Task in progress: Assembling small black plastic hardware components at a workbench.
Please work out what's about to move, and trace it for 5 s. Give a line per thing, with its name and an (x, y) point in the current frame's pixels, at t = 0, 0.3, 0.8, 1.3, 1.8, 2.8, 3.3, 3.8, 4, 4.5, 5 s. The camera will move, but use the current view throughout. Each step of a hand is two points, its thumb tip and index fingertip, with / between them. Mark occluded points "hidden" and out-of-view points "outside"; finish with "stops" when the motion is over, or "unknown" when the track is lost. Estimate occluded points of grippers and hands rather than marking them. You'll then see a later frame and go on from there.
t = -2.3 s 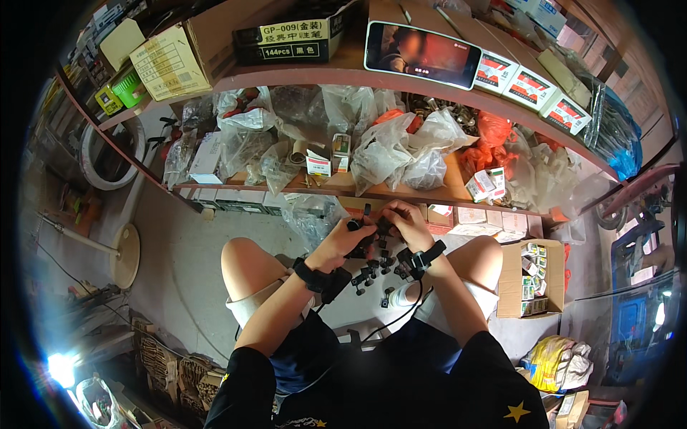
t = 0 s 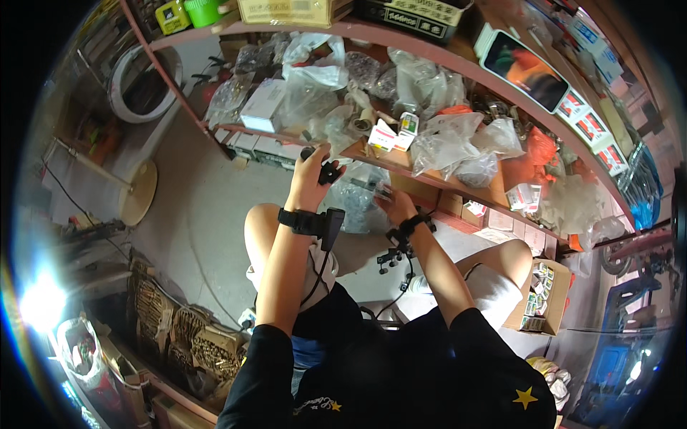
handful of black plastic parts: (326, 171) (335, 185) (376, 224) (371, 219) (341, 196) (365, 216) (341, 200) (371, 217) (374, 219) (366, 205) hidden
small black plastic part: hidden hidden hidden hidden hidden (391, 199) (360, 186) hidden hidden hidden hidden
left hand: (332, 144)/(330, 146) (331, 167)/(332, 165) (388, 210)/(397, 210) (378, 201)/(385, 201) (338, 175)/(340, 176) (366, 209)/(364, 195) (336, 185)/(332, 177) (366, 206)/(370, 202) (367, 206)/(371, 202) (314, 167)/(314, 162) (301, 161)/(306, 155)
right hand: (388, 190)/(384, 187) (382, 186)/(375, 186) (401, 203)/(395, 199) (420, 188)/(417, 188) (390, 184)/(386, 179) (398, 205)/(398, 208) (384, 182)/(378, 186) (381, 218)/(374, 216) (383, 219)/(377, 220) (376, 205)/(372, 210) (398, 240)/(394, 242)

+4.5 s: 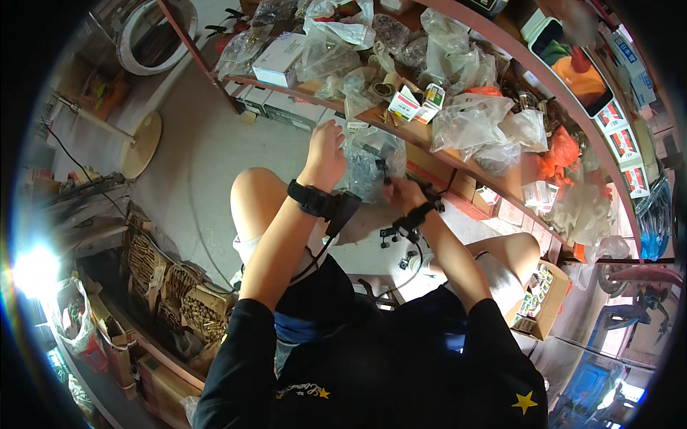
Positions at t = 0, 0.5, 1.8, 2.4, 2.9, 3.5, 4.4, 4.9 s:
left hand: (336, 122)/(336, 117) (323, 114)/(329, 109) (331, 91)/(348, 93) unknown
right hand: (394, 174)/(388, 179) (409, 214)/(404, 215) (410, 233)/(413, 219) (413, 221)/(417, 211) (433, 209)/(436, 206) (404, 232)/(429, 224) (398, 234)/(412, 225) (406, 225)/(417, 224)

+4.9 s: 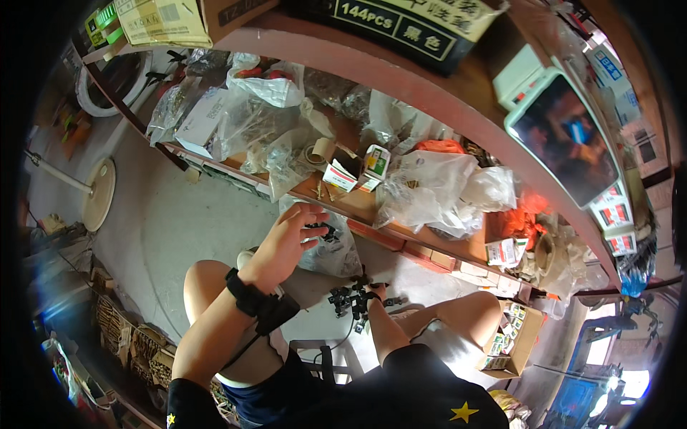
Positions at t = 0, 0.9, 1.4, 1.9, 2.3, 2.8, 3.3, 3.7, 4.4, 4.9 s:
bunch of black plastic parts: (376, 293) (384, 283) (382, 286) (388, 276) (388, 278) (376, 278) (372, 283) (376, 287) (373, 280) (377, 269)
small black plastic part: hidden hidden hidden (423, 246) (423, 248) (408, 255) (401, 256) (401, 252) (482, 241) (542, 230)
left hand: (306, 207)/(320, 209) (375, 263)/(384, 280) (380, 266)/(401, 276) (383, 261)/(399, 265) (385, 261)/(398, 265) (369, 246)/(393, 254) (374, 249)/(393, 260) (379, 256)/(389, 263) (371, 255)/(385, 258) (376, 252)/(396, 242)
right hand: (363, 282)/(375, 280) (386, 265)/(393, 259) (384, 266)/(396, 256) (392, 260)/(406, 253) (398, 258)/(408, 254) (379, 277)/(389, 267) (375, 282)/(384, 270) (391, 280)/(397, 268) (403, 272)/(393, 267) (566, 231)/(562, 229)

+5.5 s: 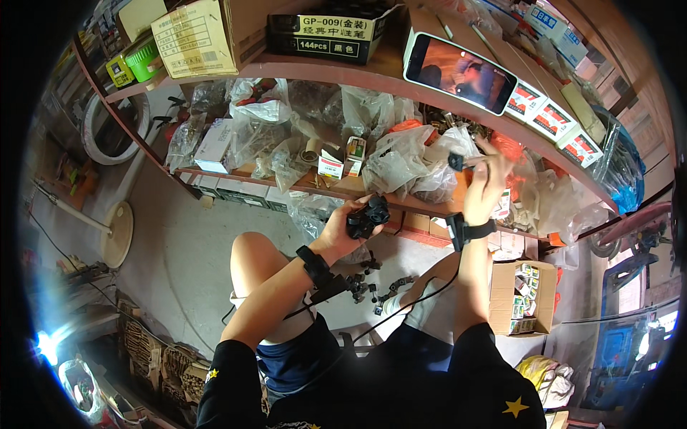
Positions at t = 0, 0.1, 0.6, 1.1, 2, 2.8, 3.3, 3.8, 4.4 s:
bunch of black plastic parts: (367, 217) (366, 217) (351, 216) (267, 173) (348, 223) (361, 208) (369, 219) (376, 213) (376, 215)
small black plastic part: (457, 162) (441, 174) (387, 211) (330, 207) hidden hidden hidden hidden hidden
left hand: (361, 201)/(375, 195) (360, 200)/(374, 197) (341, 199)/(352, 199) (256, 164)/(265, 158) (339, 203)/(352, 206) (347, 193)/(364, 194) (357, 206)/(373, 204) (364, 197)/(381, 198) (365, 196)/(380, 198)
right hand: (479, 160)/(476, 161) (462, 168)/(458, 170) (389, 202)/(387, 197) (340, 207)/(339, 201) (369, 221)/(367, 202) unknown

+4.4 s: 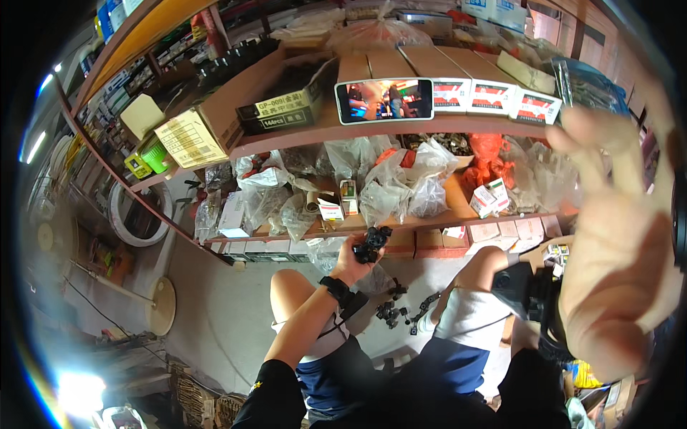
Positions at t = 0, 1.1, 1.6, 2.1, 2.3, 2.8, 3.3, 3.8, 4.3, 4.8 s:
bunch of black plastic parts: (371, 245) (356, 249) (341, 246) (332, 250) (342, 252) (346, 253) (346, 257) (352, 258) (293, 242) (272, 244)
small black plastic part: hidden hidden hidden hidden hidden (364, 238) (364, 243) (373, 246) (369, 270) hidden
left hand: (357, 231)/(371, 229) (347, 236)/(361, 232) (328, 236)/(347, 230) (322, 237)/(340, 233) (326, 240)/(341, 235) (333, 240)/(350, 236) (333, 243)/(344, 243) (336, 246)/(348, 244) (280, 235)/(291, 221) (257, 239)/(268, 225)
right hand: (652, 292)/(658, 144) (520, 242)/(476, 226) unknown

